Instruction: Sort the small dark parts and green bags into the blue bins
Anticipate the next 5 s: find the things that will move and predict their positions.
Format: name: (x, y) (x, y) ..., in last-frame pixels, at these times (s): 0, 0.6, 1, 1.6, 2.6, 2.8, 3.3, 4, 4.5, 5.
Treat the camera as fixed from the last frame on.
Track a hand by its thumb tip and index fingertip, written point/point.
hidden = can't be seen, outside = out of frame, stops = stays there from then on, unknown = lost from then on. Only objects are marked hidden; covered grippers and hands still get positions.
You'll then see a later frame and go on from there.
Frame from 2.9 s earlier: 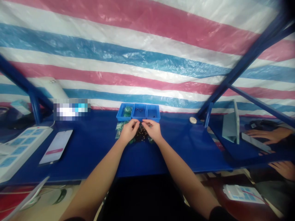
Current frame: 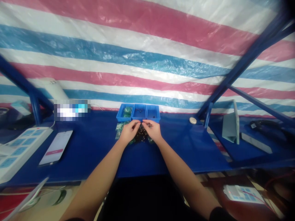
small dark part: (141, 123) (141, 123) (141, 123) (153, 118) hidden hidden hidden hidden hidden hidden
small green plastic bag: hidden hidden hidden (150, 129) (149, 128) (150, 126) (151, 121) (143, 121) (142, 122) (141, 123)
right hand: (144, 123)/(143, 121) (144, 124)/(143, 120) (144, 124)/(143, 121) (153, 118)/(153, 117) (146, 132)/(145, 125) (150, 129)/(146, 124) (155, 119)/(152, 117) (147, 121)/(146, 119) (147, 121)/(145, 119) (146, 122)/(145, 121)

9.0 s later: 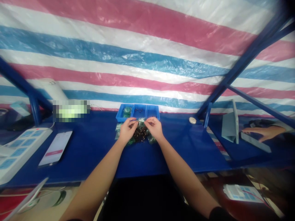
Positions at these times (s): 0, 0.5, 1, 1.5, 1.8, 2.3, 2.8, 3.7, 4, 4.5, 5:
small green plastic bag: (141, 122) (141, 123) (141, 122) (140, 122) (140, 122) (141, 123) (139, 121) (125, 119) hidden hidden hidden
left hand: (138, 123)/(136, 120) (138, 123)/(138, 123) (137, 123)/(137, 123) (136, 124)/(137, 123) (136, 124)/(133, 119) (139, 125)/(139, 123) (136, 123)/(137, 120) (127, 120)/(129, 118) (136, 125)/(138, 123) (137, 126)/(139, 124) (139, 126)/(140, 126)
right hand: (145, 122)/(147, 121) (146, 122)/(146, 121) (146, 122)/(145, 121) (144, 124)/(145, 123) (144, 124)/(145, 123) (145, 122)/(146, 120) (143, 126)/(141, 124) (145, 124)/(143, 123) (142, 129)/(140, 128) (141, 128)/(139, 128) (141, 126)/(141, 124)

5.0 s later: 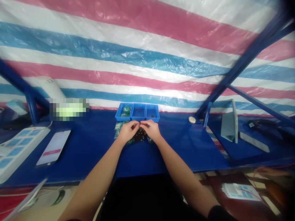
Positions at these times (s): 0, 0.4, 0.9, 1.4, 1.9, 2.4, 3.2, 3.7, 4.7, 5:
small dark part: (140, 123) (139, 124) (139, 123) (140, 123) (140, 122) (140, 122) (140, 122) (139, 123) (142, 122) (142, 111)
right hand: (141, 126)/(140, 123) (141, 126)/(139, 123) (142, 125)/(141, 122) (142, 125)/(140, 122) (142, 125)/(140, 122) (142, 124)/(141, 122) (142, 125)/(140, 121) (141, 125)/(140, 122) (142, 124)/(142, 122) (143, 121)/(144, 113)

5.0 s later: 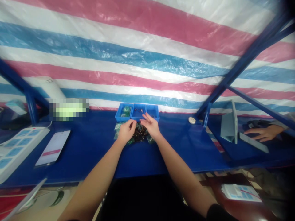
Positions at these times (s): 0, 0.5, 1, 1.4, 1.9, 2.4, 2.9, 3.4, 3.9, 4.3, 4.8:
small dark part: hidden hidden hidden hidden (146, 125) (145, 123) (141, 123) stops
right hand: (143, 122)/(145, 114) (147, 127)/(144, 125) (146, 127)/(143, 124) (146, 127)/(144, 124) (147, 127)/(144, 124) (146, 126)/(143, 121) (144, 126)/(141, 121) stops

